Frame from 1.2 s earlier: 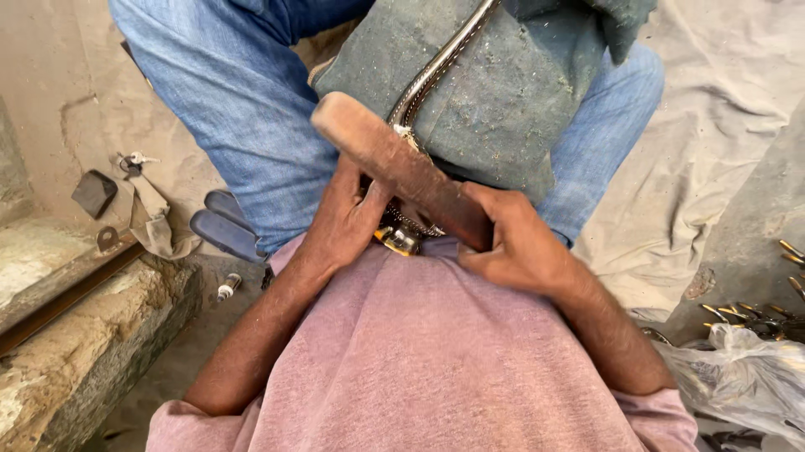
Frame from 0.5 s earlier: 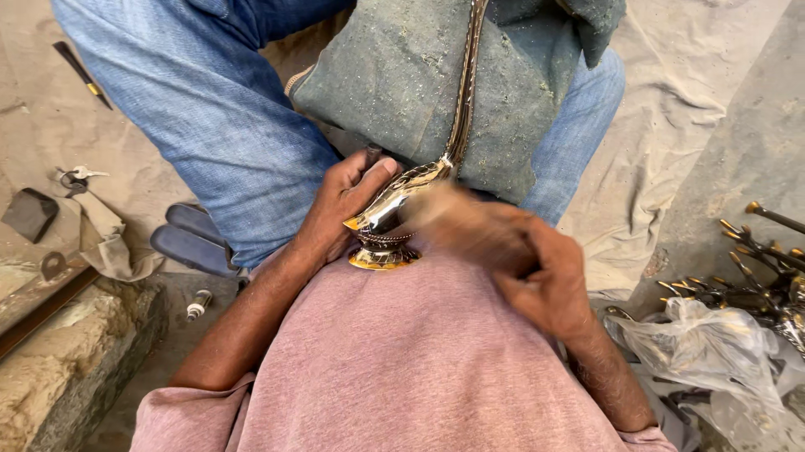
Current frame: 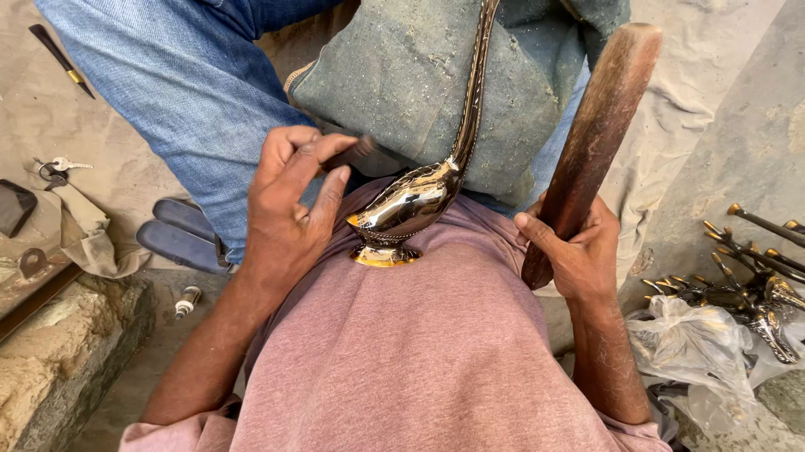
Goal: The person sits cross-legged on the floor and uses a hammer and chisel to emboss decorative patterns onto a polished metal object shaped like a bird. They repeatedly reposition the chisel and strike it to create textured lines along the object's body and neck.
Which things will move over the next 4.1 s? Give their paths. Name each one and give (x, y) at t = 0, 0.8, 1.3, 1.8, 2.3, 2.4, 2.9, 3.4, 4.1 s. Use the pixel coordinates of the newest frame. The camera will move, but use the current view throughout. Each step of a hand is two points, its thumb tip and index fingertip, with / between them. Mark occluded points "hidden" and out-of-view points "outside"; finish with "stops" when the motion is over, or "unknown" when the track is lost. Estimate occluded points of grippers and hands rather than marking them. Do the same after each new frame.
flat wooden mallet stick: (594, 151) (685, 103) (676, 112) (747, 40) (734, 20) hidden hidden hidden (667, 71)
small steel chisel: (348, 152) outside (474, 32) (493, 28) (492, 20) (488, 25) (486, 39) (480, 52) (483, 77)
left hand: (347, 172)/(345, 147) (491, 9)/outside (468, 81)/(473, 29) (486, 75)/(485, 11) (489, 76)/(482, 11) (487, 79)/(479, 11) (483, 90)/(477, 22) (482, 101)/(472, 39) (478, 114)/(474, 61)
right hand: (522, 217)/(538, 205) (585, 207)/(622, 167) (588, 209)/(620, 167) (734, 155)/(783, 121) (783, 123)/outside (795, 105)/outside (794, 99)/outside (795, 107)/outside (785, 144)/outside

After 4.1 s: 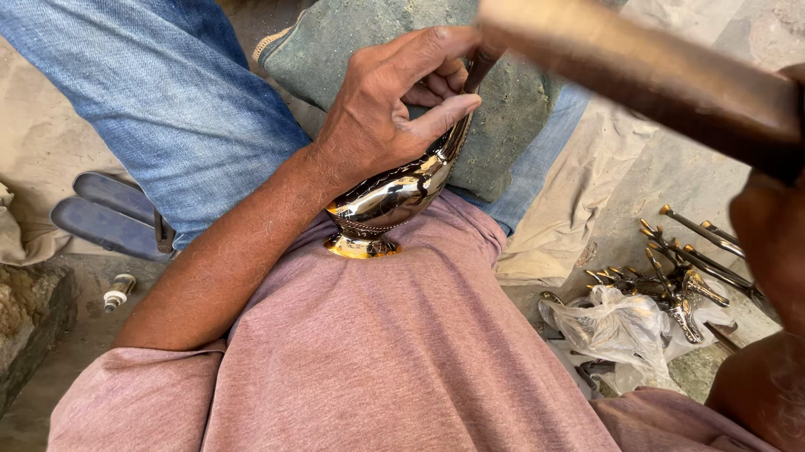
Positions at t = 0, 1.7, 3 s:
polished brass bird figurine: (396, 196) (396, 196) (456, 207)
flat wooden mallet stick: (642, 78) hidden (528, 113)
small steel chisel: (482, 65) (477, 96) hidden
left hand: (470, 104)/(476, 46) (466, 137)/(478, 80) (509, 289)/(552, 286)

